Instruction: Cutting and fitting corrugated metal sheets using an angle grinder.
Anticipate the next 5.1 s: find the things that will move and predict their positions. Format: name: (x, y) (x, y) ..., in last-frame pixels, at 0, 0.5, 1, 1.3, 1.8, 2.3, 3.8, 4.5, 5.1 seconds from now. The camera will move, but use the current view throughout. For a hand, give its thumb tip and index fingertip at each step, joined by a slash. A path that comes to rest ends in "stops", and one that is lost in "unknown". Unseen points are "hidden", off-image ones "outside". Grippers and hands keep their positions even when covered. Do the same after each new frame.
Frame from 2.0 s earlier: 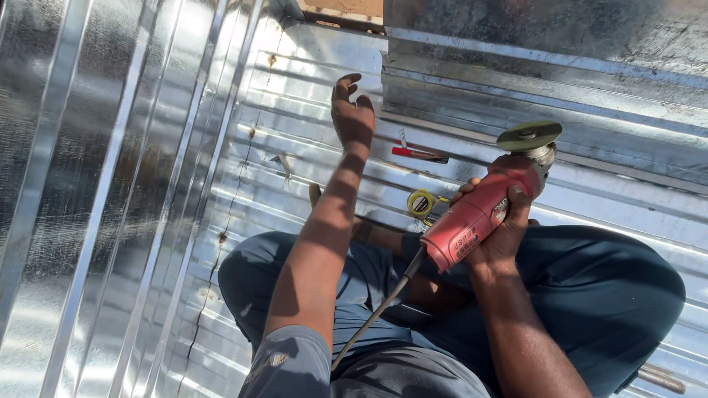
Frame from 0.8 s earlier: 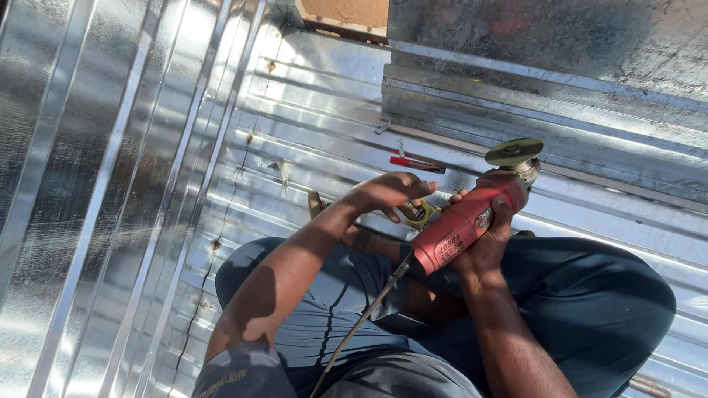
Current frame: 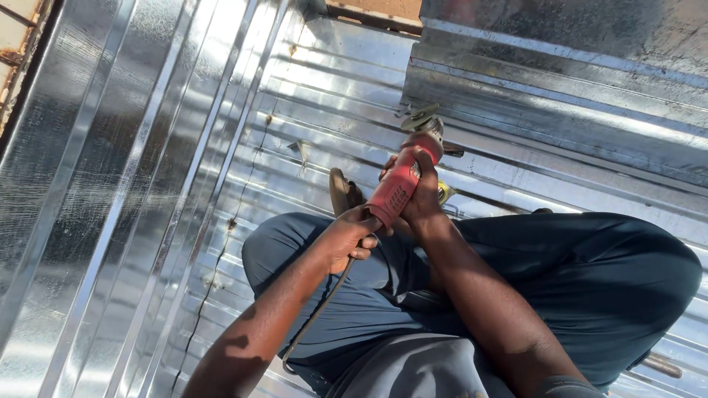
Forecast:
red angle grinder: (407, 175) (401, 147) (406, 128) (404, 118) (410, 114) (411, 113) (406, 111) (407, 108) (397, 111)
left hand: (382, 217)/(388, 214) (420, 204)/(395, 186) (450, 171)/(436, 162) (445, 161)/(412, 152) (441, 151)/(412, 146) (443, 150)/(411, 143) (436, 145)/(412, 141) (436, 142)/(411, 139) (426, 159)/(385, 136)
right hand: (418, 148)/(397, 156) (392, 145)/(395, 143) (397, 154)/(419, 128) (395, 142)/(419, 118) (398, 134)/(425, 116) (399, 133)/(426, 115) (390, 130)/(419, 113) (394, 127)/(422, 110) (383, 122)/(390, 118)

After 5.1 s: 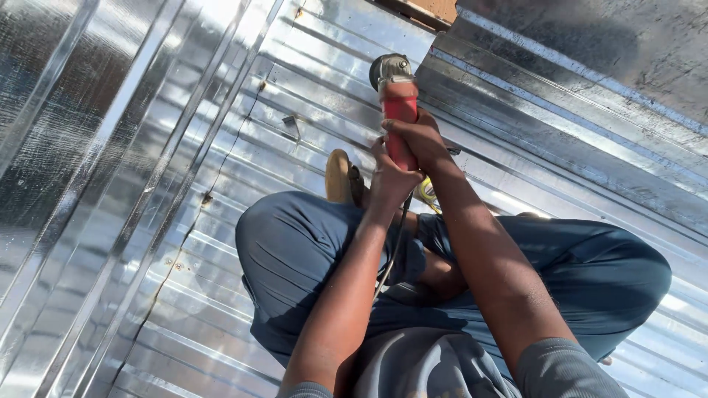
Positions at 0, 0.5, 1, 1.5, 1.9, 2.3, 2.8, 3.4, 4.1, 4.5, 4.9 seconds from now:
red angle grinder: (399, 114) (401, 135) (401, 119) (400, 78) (392, 58) (391, 47) (391, 47) (392, 48) (396, 46) stops
left hand: (424, 168)/(382, 138) (401, 186)/(374, 143) (374, 132)/(394, 102) (387, 64)/(405, 54) (382, 41)/(402, 32) (385, 18)/(410, 15) (382, 22)/(408, 17) (384, 18)/(410, 16) (386, 17)/(408, 19) (390, 15)/(417, 15) (393, 16)/(420, 13)
right hand: (386, 124)/(391, 120) (400, 137)/(386, 135) (399, 110)/(376, 113) (391, 73)/(366, 68) (380, 57)/(358, 55) (384, 47)/(358, 41) (389, 47)/(361, 39) (389, 47)/(364, 39) (394, 45)/(370, 36) stops

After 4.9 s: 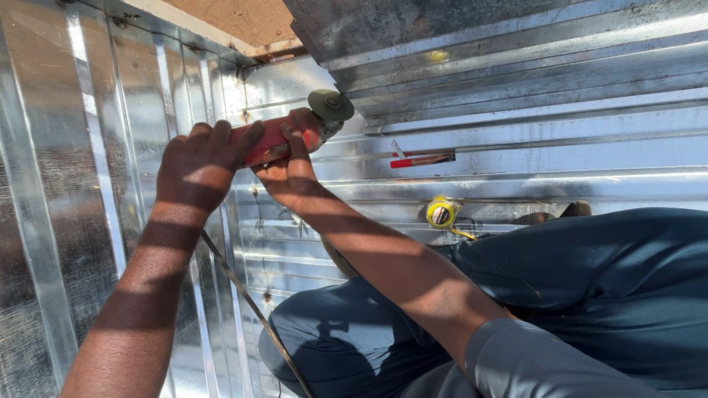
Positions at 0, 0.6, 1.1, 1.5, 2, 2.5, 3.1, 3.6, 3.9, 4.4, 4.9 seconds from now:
red angle grinder: (283, 135) (281, 128) (282, 127) (281, 130) (351, 204) (391, 166) (395, 153) (391, 148) (390, 146) (390, 145) (391, 140)
left hand: (237, 152)/(257, 122) (233, 142)/(254, 118) (231, 140)/(254, 118) (231, 144)/(254, 119) (360, 260)/(330, 228) (421, 223)/(383, 192) (424, 203)/(386, 178) (421, 195)/(385, 169) (421, 195)/(387, 170) (422, 194)/(389, 169) (424, 189)/(394, 168)
right hand: (285, 127)/(268, 127) (283, 119)/(264, 119) (284, 117)/(264, 118) (285, 119)/(265, 120) (346, 189)/(342, 193) (391, 150)/(384, 157) (394, 140)/(387, 143) (386, 139)/(384, 140) stops

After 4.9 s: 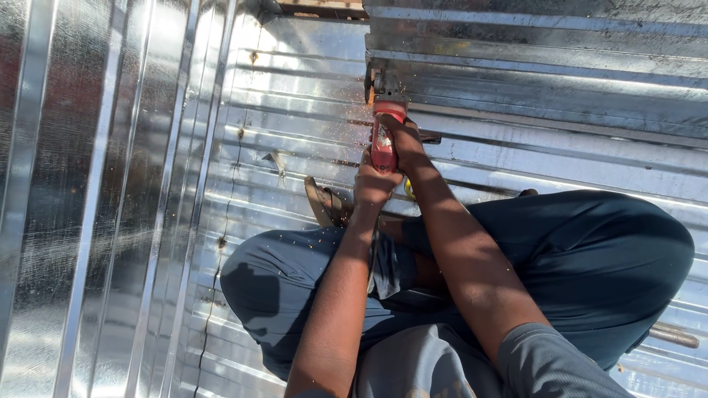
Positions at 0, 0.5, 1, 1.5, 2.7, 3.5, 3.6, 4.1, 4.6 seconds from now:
red angle grinder: (386, 123) (389, 120) (389, 119) (390, 120) (388, 127) (370, 153) (370, 152) (368, 183) (282, 325)
left hand: (401, 173)/(379, 150) (403, 172)/(384, 149) (401, 172)/(381, 144) (403, 171)/(384, 144) (409, 177)/(378, 149) (402, 199)/(353, 170) (402, 204)/(355, 170) (391, 244)/(391, 208) outside/(264, 349)
right hand: (382, 116)/(378, 119) (383, 114)/(380, 114) (383, 113)/(380, 116) (383, 113)/(380, 115) (389, 118)/(383, 122) (378, 137)/(369, 146) (383, 135)/(372, 145) (401, 145)/(374, 157) (300, 272)/(270, 279)

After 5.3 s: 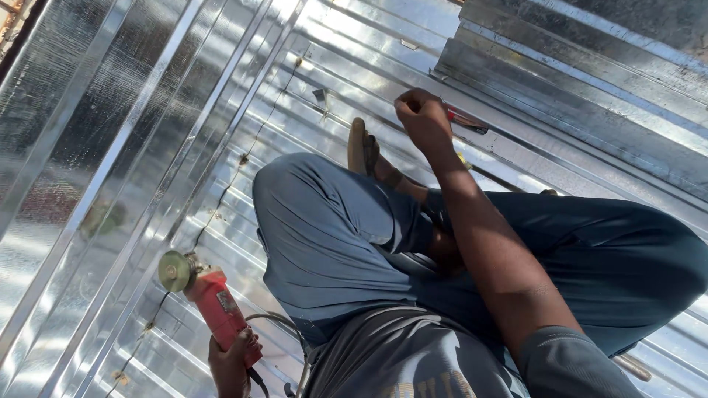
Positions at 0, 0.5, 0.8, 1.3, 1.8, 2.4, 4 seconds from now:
red angle grinder: (216, 304) (219, 332) (220, 335) (222, 346) (215, 311) (215, 311) hidden
small metal offcut: (408, 44) (408, 44) (408, 44) (408, 44) (408, 44) hidden outside
left hand: (247, 331)/(241, 326) (252, 335)/(238, 341) (254, 337)/(232, 360) (264, 354)/(260, 375) (260, 247)/(251, 234) (276, 194)/(268, 176) outside
right hand: (397, 110)/(400, 109) (437, 104)/(449, 98) (438, 92)/(444, 91) (441, 87)/(450, 91) (440, 78)/(445, 86) (405, 58)/(399, 43) (658, 241)/(655, 237)

